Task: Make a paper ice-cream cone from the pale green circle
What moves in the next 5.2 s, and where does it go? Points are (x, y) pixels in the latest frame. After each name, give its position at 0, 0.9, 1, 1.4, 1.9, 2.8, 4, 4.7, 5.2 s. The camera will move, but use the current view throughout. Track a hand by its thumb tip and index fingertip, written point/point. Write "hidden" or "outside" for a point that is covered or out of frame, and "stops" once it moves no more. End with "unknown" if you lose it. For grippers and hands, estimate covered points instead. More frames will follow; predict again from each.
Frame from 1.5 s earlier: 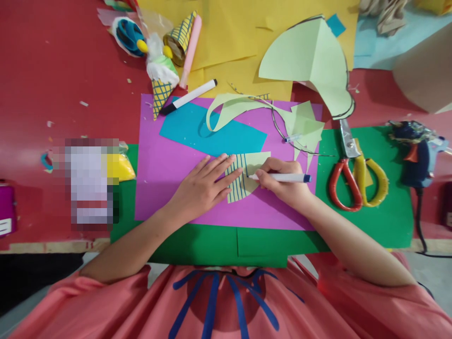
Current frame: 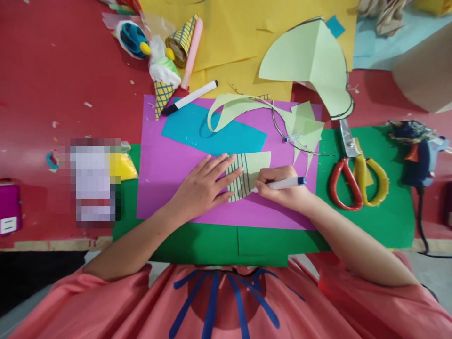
white marker with blue end: (281, 184) (295, 167) (292, 170) (286, 168) (283, 169) (283, 170) (298, 166) (282, 171) (282, 171)
striped pale green paper quarter-circle: (244, 173) (242, 180) (243, 180) (244, 184) (244, 184) (244, 184) (244, 178) stops
left hand: (231, 192)/(242, 169) (231, 194)/(241, 175) (233, 197)/(243, 176) (236, 204)/(249, 185) (235, 203)/(248, 185) (235, 203)/(248, 185) (234, 198)/(246, 177) (235, 195)/(245, 173) (234, 195)/(245, 173)
right hand: (255, 183)/(270, 192) (270, 160)/(265, 161) (265, 163)/(266, 162) (261, 162)/(267, 169) (259, 161)/(265, 168) (260, 166)/(267, 173) (268, 160)/(270, 167) (255, 165)/(267, 178) (256, 165)/(268, 177)

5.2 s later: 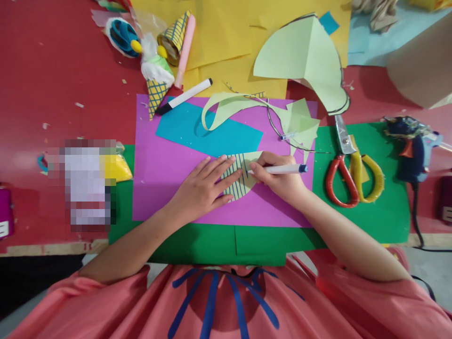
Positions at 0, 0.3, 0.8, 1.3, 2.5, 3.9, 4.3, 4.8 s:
white marker with blue end: (278, 169) (277, 171) (278, 174) (278, 176) (286, 163) (281, 163) stops
left hand: (231, 194)/(241, 171) (230, 195)/(242, 172) (231, 195)/(242, 172) (231, 195)/(243, 171) (231, 202)/(246, 180) unknown
right hand: (252, 164)/(264, 175) (252, 170)/(267, 181) (253, 170)/(267, 181) (252, 176)/(268, 185) (260, 157)/(261, 161) (258, 158)/(259, 165) (258, 160)/(260, 166) (258, 162)/(262, 170)

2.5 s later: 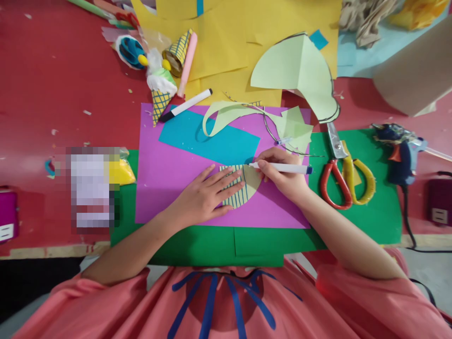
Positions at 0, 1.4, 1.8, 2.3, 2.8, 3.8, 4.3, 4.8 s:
white marker with blue end: (281, 168) (277, 167) (277, 168) (278, 169) (279, 170) (277, 172) (277, 174) (276, 177)
right hand: (257, 161)/(258, 165) (255, 163)/(257, 169) (255, 164)/(257, 170) (255, 166)/(259, 174) (255, 165)/(261, 175) (256, 168)/(263, 179) (255, 172)/(265, 183) (256, 176)/(268, 186)

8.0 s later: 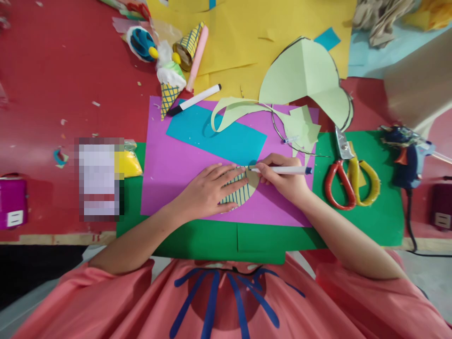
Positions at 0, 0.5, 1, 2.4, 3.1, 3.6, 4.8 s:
white marker with blue end: (281, 169) (280, 172) (280, 173) (280, 173) (282, 175) (280, 177) (279, 179)
right hand: (257, 165)/(260, 173) (255, 168)/(260, 177) (256, 170)/(262, 180) (256, 169)/(261, 178) (258, 170)/(262, 180) (257, 172)/(264, 184) (256, 181)/(269, 191)

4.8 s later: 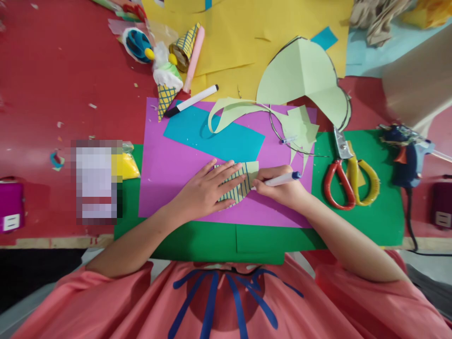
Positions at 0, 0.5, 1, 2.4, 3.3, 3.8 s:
white marker with blue end: (278, 180) (290, 168) (283, 164) (281, 166) (282, 167) (280, 170)
right hand: (254, 182)/(268, 191) (262, 165)/(266, 176) (258, 158)/(260, 168) (257, 161)/(263, 173) (259, 166)/(268, 177) (258, 171)/(270, 181)

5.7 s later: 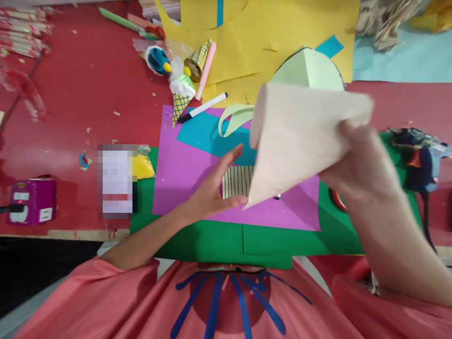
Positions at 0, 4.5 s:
rolled beige paper sheet: (302, 135) (396, 100)
right hand: (340, 121)/(301, 115) (292, 155)/(288, 146)

